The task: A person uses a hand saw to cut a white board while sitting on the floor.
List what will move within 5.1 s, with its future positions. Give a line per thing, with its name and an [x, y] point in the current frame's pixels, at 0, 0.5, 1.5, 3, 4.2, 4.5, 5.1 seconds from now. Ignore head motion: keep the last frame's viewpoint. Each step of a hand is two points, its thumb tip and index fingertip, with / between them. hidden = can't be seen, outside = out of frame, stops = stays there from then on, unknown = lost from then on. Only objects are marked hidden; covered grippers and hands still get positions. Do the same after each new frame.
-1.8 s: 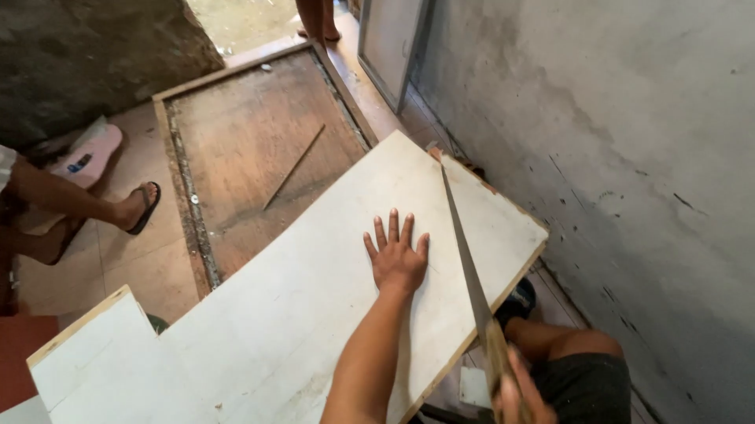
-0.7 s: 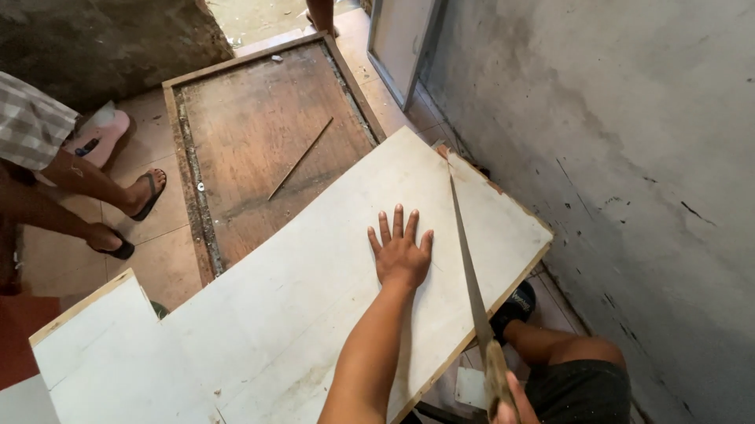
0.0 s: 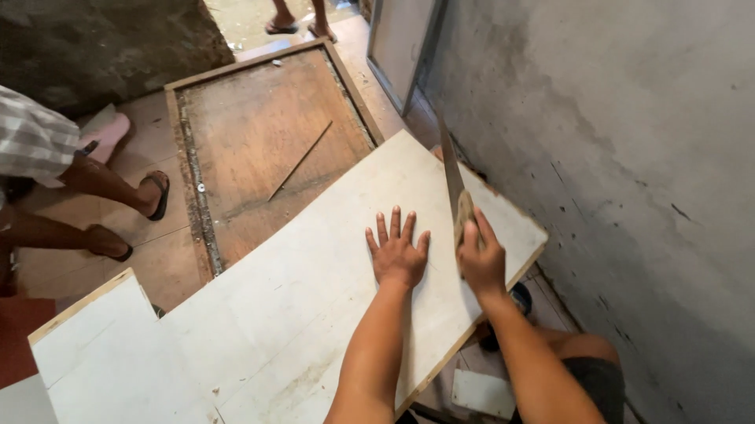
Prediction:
hand saw with wooden handle: [454, 186] [475, 286] [480, 297] [452, 158] [469, 238] [472, 299] [461, 223]
right hand: [464, 228]/[471, 212] [501, 371]/[510, 336] [512, 394]/[516, 363] [461, 198]/[467, 184] [487, 324]/[492, 294] [485, 404]/[489, 381] [469, 289]/[478, 264]

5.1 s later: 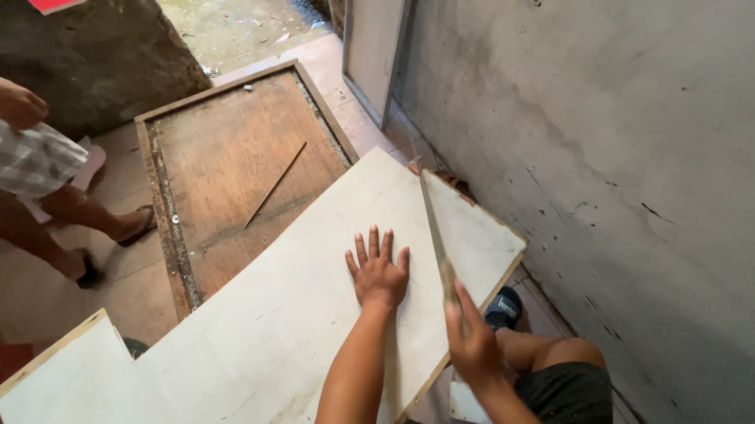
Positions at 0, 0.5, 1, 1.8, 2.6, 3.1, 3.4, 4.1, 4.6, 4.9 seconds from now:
hand saw with wooden handle: [438, 241] [439, 244] [443, 252] [450, 282] [456, 300] [429, 204] [439, 241] [423, 197] [448, 292] [457, 321]
right hand: [449, 308]/[457, 282] [459, 311]/[463, 283] [453, 323]/[455, 297] [475, 364]/[478, 331] [491, 406]/[496, 374] [443, 252]/[451, 233] [457, 299]/[464, 274] [439, 248]/[446, 229] [473, 381]/[477, 346] outside/[494, 388]

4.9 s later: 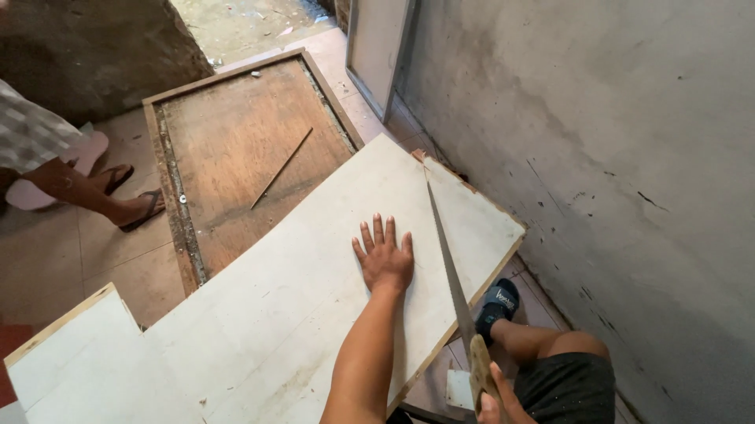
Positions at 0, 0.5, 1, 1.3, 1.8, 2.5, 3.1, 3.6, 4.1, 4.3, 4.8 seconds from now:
hand saw with wooden handle: [460, 302] [449, 256] [458, 291] [444, 231] [454, 275] [453, 262] [445, 243] [446, 246] [444, 232] [454, 286] [435, 204]
right hand: [491, 399]/[495, 365] [468, 340]/[476, 310] [488, 381]/[492, 351] [465, 295]/[470, 272] [478, 371]/[483, 337] [481, 341]/[485, 312] [463, 314]/[471, 286] [466, 313]/[472, 288] [469, 295]/[473, 273] [484, 374]/[488, 340] [449, 250]/[456, 233]

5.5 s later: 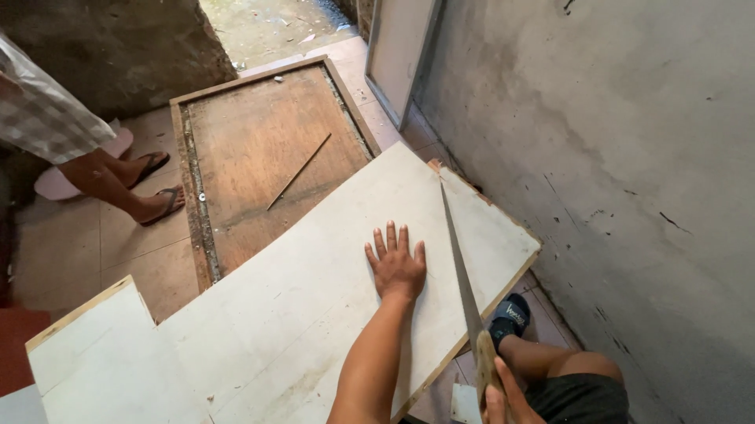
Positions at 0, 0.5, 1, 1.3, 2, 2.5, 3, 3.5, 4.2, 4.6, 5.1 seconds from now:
hand saw with wooden handle: [467, 299] [444, 179] [467, 321] [461, 264] [474, 319] [448, 195] [472, 317] [447, 188] [475, 322] [450, 199] [459, 240]
right hand: [497, 395]/[501, 359] [457, 221]/[462, 205] [483, 374]/[492, 351] [474, 334]/[481, 310] [496, 416]/[502, 392] [462, 238]/[470, 223] [504, 420]/[505, 383] [460, 231]/[465, 217] outside/[509, 406] [464, 245]/[471, 227] [481, 300]/[485, 278]

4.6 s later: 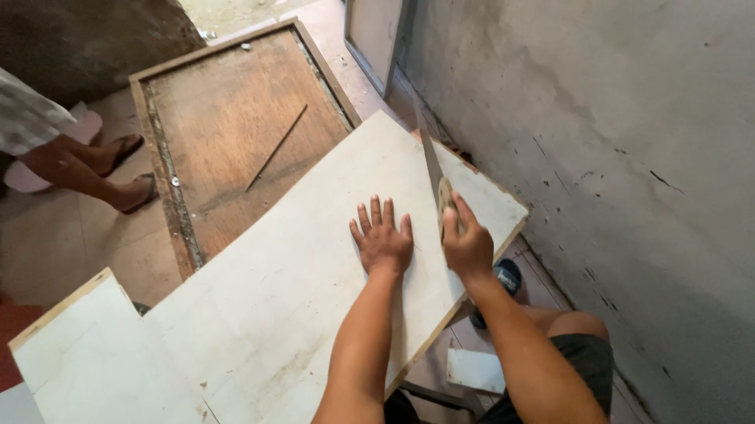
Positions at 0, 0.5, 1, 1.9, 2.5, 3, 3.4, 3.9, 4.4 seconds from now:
hand saw with wooden handle: [433, 167] [443, 210] [448, 227] [461, 276] [442, 182] [457, 272] [434, 157] [468, 292] [434, 152]
right hand: [449, 215]/[456, 196] [467, 269]/[471, 247] [465, 293]/[474, 270] [493, 370]/[497, 341] [464, 229]/[469, 211] [480, 356]/[484, 323] [445, 198]/[451, 182] [500, 390]/[501, 358] [449, 190]/[453, 175]

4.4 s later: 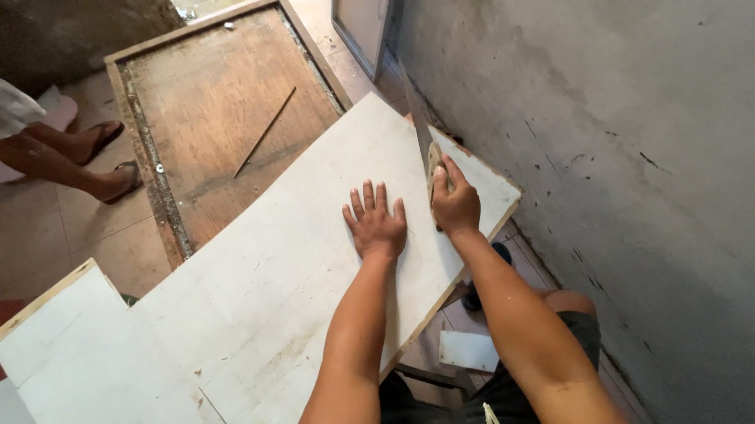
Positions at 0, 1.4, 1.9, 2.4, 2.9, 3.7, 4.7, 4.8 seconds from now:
hand saw with wooden handle: [423, 135] [431, 176] [445, 234] [429, 169] [426, 170] [428, 188] [442, 212] [436, 187]
right hand: [439, 174]/[443, 158] [453, 230]/[460, 212] [468, 313]/[475, 286] [443, 239]/[446, 227] [434, 231]/[445, 210] [444, 245]/[449, 233] [461, 283]/[475, 252] [454, 246]/[461, 224]

